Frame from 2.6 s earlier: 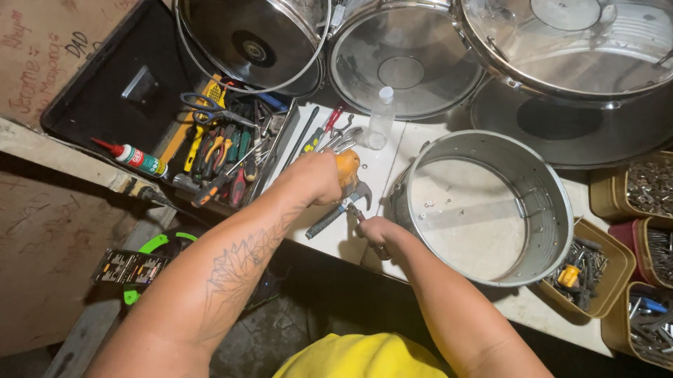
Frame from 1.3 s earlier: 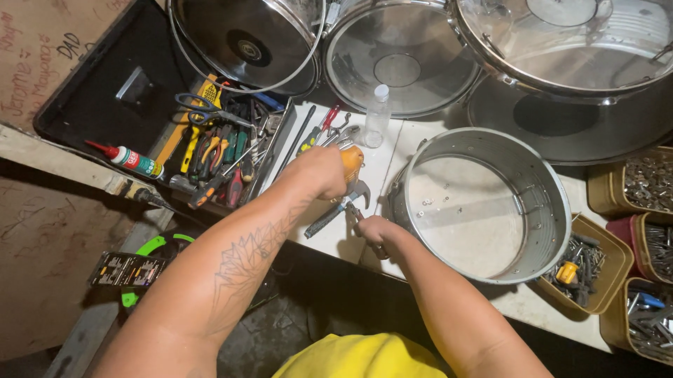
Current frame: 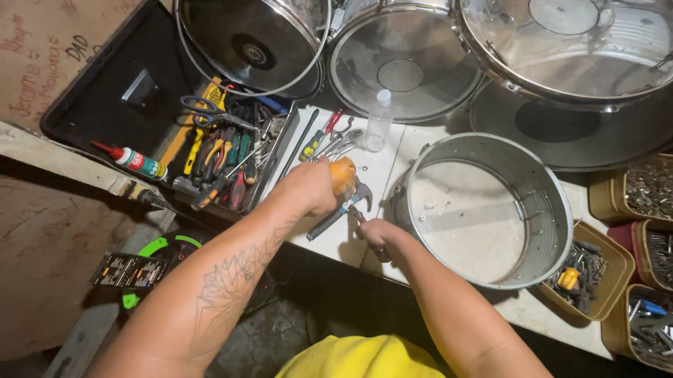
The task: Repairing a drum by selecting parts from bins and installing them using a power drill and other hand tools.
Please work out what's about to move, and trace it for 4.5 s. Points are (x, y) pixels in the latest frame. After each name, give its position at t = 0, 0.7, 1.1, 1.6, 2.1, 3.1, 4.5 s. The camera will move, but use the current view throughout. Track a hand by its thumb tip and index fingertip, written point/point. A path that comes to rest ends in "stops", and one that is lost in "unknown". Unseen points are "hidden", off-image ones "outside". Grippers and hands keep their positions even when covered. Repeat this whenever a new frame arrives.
right hand: (363, 241)/(368, 242) (358, 248)/(366, 247) (355, 249)/(367, 247) (370, 248)/(367, 245) (360, 246)/(364, 243) (356, 241)/(364, 241) (380, 246)/(370, 239)

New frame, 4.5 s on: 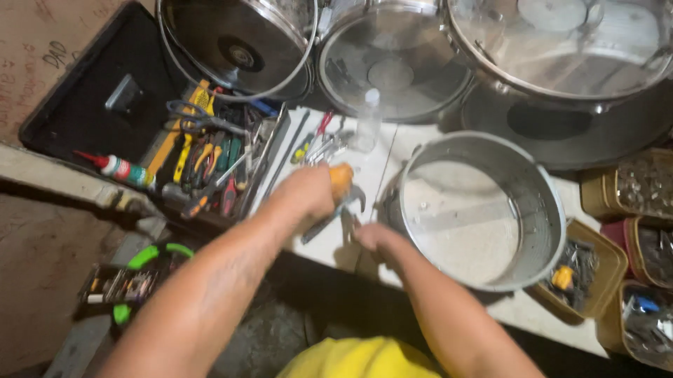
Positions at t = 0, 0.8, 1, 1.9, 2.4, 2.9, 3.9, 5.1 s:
orange power drill: (339, 182) (271, 193) (259, 217) (240, 280) (251, 265) (273, 234) (276, 227) (277, 227)
red-handled locking pliers: (360, 230) (362, 229) (367, 223) (360, 236) (359, 244) (358, 244) (364, 248) (364, 247)
left hand: (326, 208)/(320, 181) (270, 221)/(250, 186) (260, 247)/(243, 226) (246, 302)/(251, 290) (257, 284)/(266, 276) (274, 251)/(273, 247) (193, 233)/(193, 235) (292, 251)/(285, 260)
right hand: (375, 246)/(366, 239) (356, 244)/(358, 242) (364, 241)/(361, 236) (364, 253)/(357, 234) (364, 259)/(357, 253) (363, 264)/(361, 264) (367, 266)/(361, 253) (371, 272)/(365, 247)

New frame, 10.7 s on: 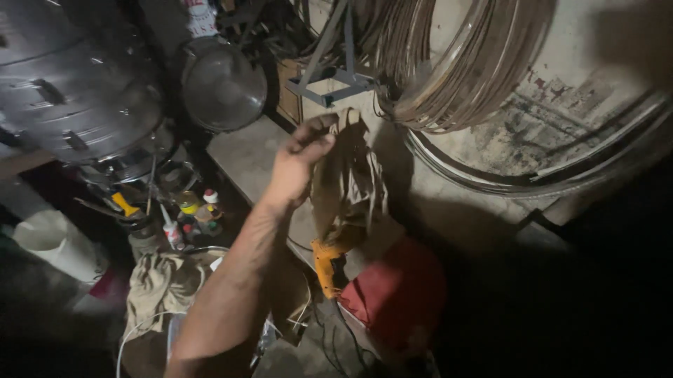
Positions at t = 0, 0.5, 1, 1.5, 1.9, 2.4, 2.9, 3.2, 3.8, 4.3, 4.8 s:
beige rag: (349, 189) outside hidden outside outside outside outside outside outside outside hidden
left hand: (336, 137)/(336, 115) (199, 329)/(153, 193) outside outside outside outside outside outside outside outside unknown

